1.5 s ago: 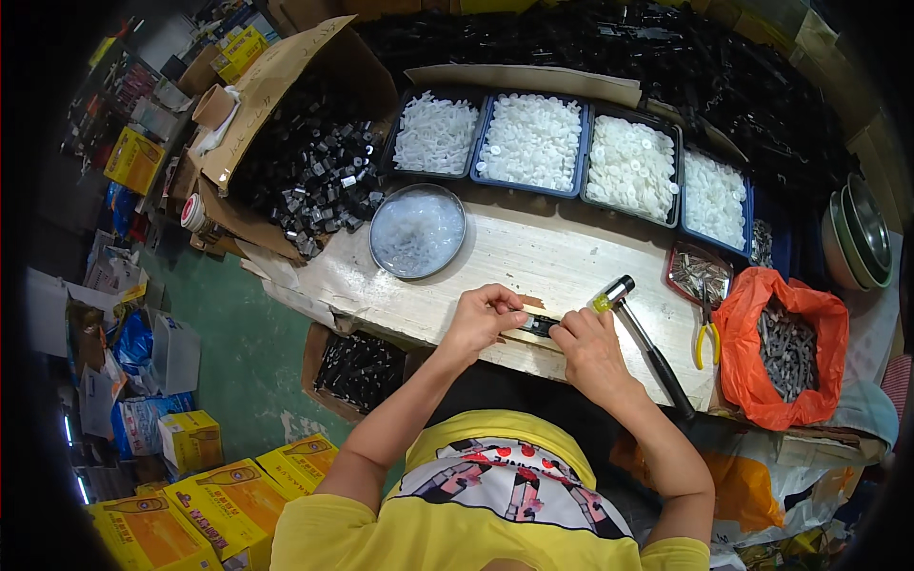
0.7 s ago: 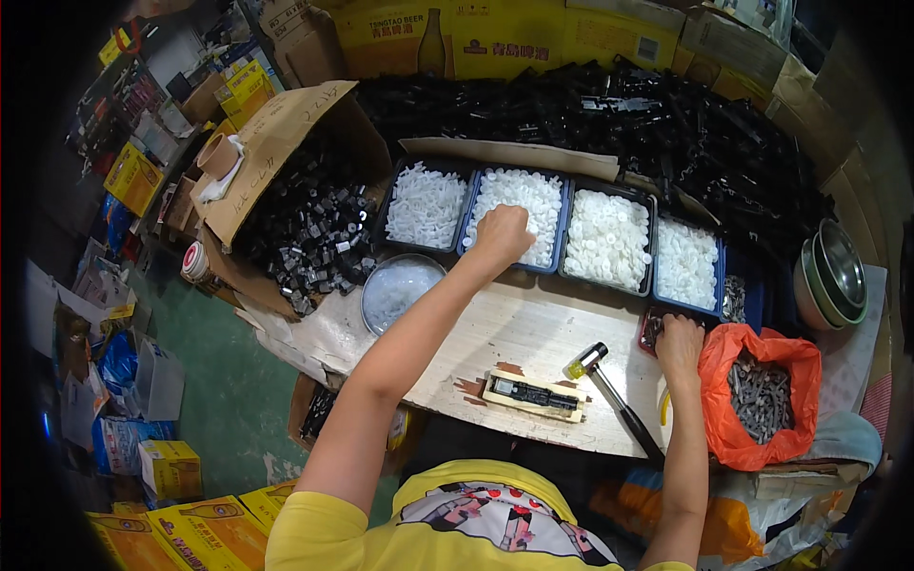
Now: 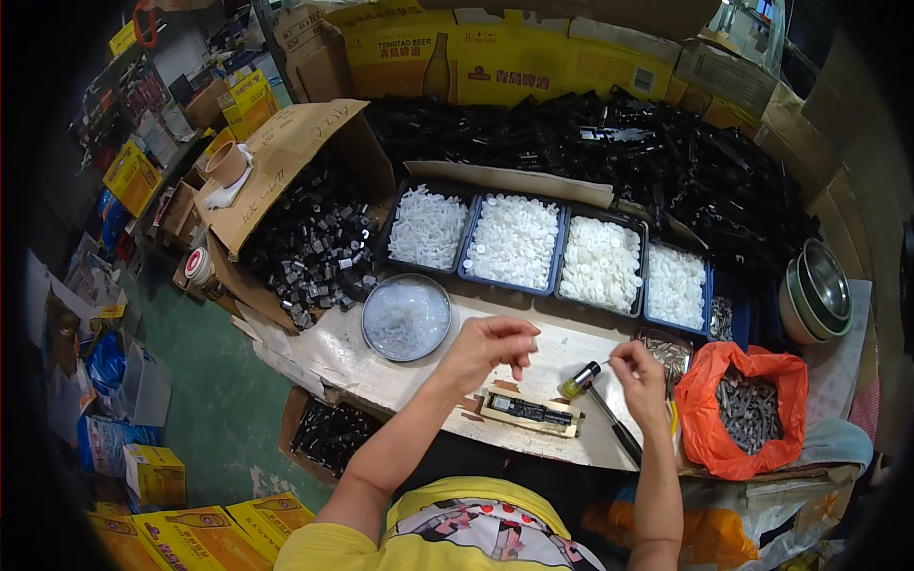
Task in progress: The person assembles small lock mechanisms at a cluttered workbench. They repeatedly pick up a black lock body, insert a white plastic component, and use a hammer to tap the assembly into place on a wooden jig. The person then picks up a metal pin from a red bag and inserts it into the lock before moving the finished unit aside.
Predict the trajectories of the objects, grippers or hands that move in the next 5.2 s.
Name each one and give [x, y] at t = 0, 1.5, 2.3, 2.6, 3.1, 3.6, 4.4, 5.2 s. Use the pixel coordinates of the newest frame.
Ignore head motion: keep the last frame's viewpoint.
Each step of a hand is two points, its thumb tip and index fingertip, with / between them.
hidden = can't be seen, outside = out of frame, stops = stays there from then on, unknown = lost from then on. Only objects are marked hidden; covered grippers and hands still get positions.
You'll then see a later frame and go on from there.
small white plastic gear: [533, 344] [532, 393] [521, 408] hidden hidden hidden hidden hidden
left hand: [529, 340]/[535, 333] [530, 397]/[537, 376] [509, 402]/[516, 386] [512, 406]/[517, 391] [576, 298]/[568, 293] [580, 277]/[579, 275] [544, 404]/[554, 391] [535, 401]/[539, 395]
right hand: [613, 362]/[614, 360] [537, 393]/[541, 390] [530, 408]/[530, 404] [529, 409]/[526, 402] [657, 356]/[657, 349] [657, 353]/[658, 344] [562, 386]/[563, 379] [549, 408]/[552, 400]

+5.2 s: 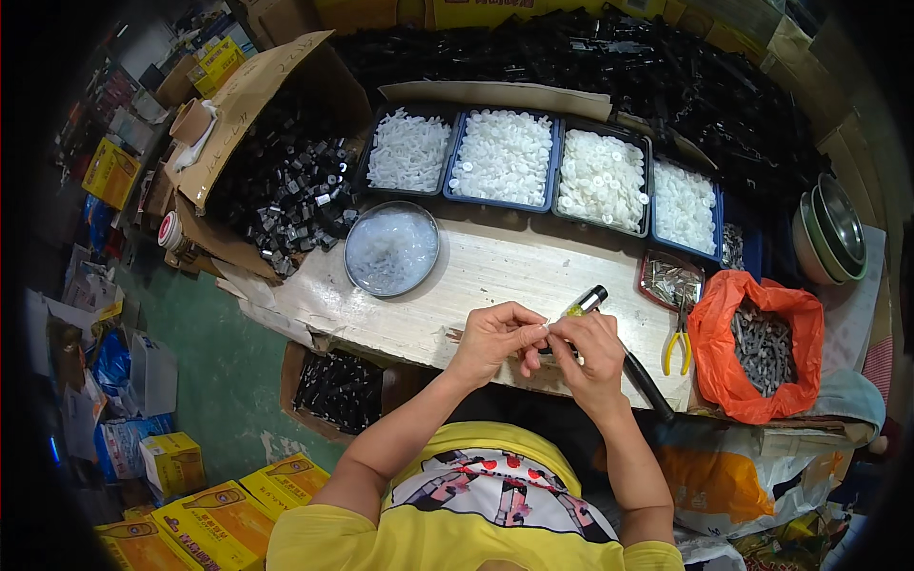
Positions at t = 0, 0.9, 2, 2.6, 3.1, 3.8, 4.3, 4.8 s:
tiny white plastic gear: hidden hidden hidden [576, 323] [555, 346] [544, 337] [542, 330] hidden
thin metal pin: hidden hidden hidden [589, 326] [570, 337] hidden hidden hidden
left hand: [537, 331]/[541, 324] [520, 355]/[525, 334] [684, 210]/[682, 208] [573, 323]/[584, 319] [549, 353]/[560, 344] [535, 338]/[544, 339] [527, 332]/[535, 318] [521, 350]/[522, 343]
right hand: [553, 339]/[557, 330] [553, 352]/[548, 343] [665, 282]/[665, 277] [600, 333]/[607, 329] [582, 342]/[589, 338] [556, 339]/[559, 331] [553, 343]/[555, 333] [544, 351]/[546, 348]

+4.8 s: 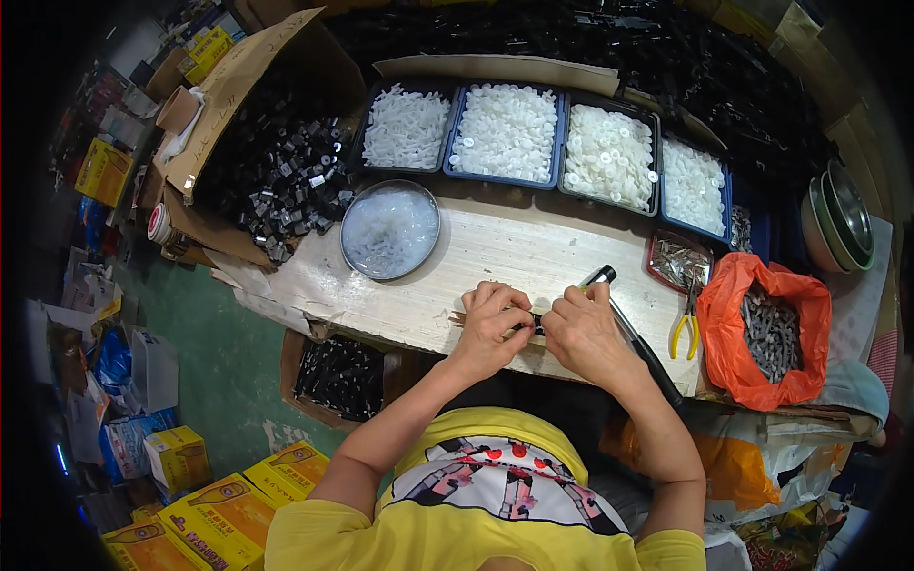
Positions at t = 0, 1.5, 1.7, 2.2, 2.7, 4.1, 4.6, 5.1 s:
grey slider piece: hidden hidden hidden hidden [750, 308] [576, 333] [570, 332] [564, 330]
left hand: [527, 333]/[528, 326] [417, 133]/[412, 123] [422, 130]/[415, 121] [380, 214]/[378, 205] [372, 241]/[373, 234] [530, 335]/[534, 308] [540, 335]/[542, 311] [536, 336]/[540, 331]
right hand: [550, 333]/[553, 330] [749, 344]/[759, 340] [747, 346]/[757, 345] [764, 333]/[769, 330] [744, 315]/[748, 302] [589, 347]/[588, 330] unknown

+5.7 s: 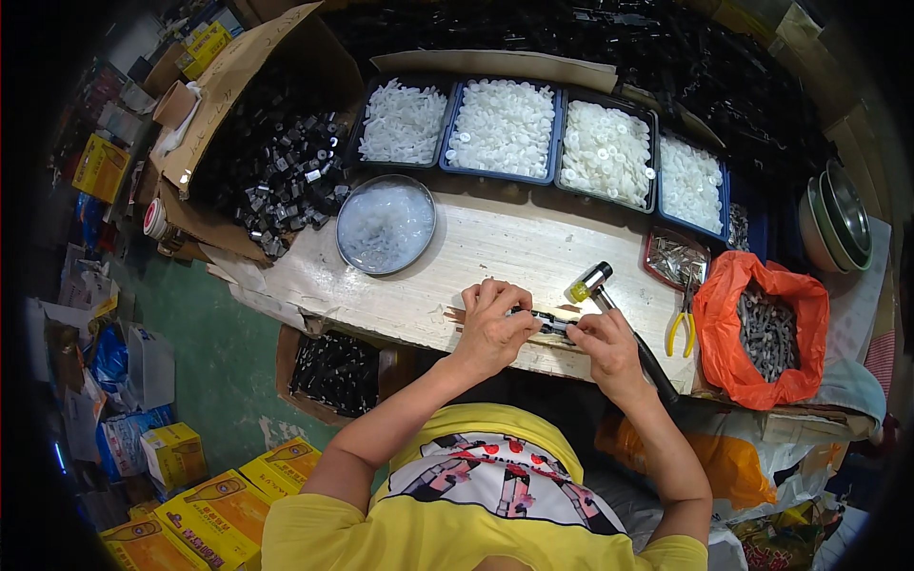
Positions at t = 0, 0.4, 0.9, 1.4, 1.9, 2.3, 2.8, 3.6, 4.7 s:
black plastic housing shell: hidden hidden hidden hidden hidden [562, 11] [528, 110] [533, 121] [533, 121]
long black plastic housing shell: hidden hidden hidden hidden hidden hidden [554, 92] [583, 116] [583, 116]
left hand: [531, 331]/[533, 328] [532, 330]/[534, 321] [529, 333]/[537, 322] [532, 347]/[540, 327] [532, 354]/[538, 331] [529, 346]/[540, 328] [525, 341]/[537, 325] [524, 341]/[538, 324] [494, 341]/[498, 323]
right hand: [589, 344]/[572, 331] [588, 342]/[572, 331] [583, 341]/[568, 333] [580, 75]/[580, 64] [585, 38]/[587, 27] [607, 65]/[597, 28] [560, 122]/[585, 102] [623, 102]/[638, 85] [548, 399]/[544, 386]

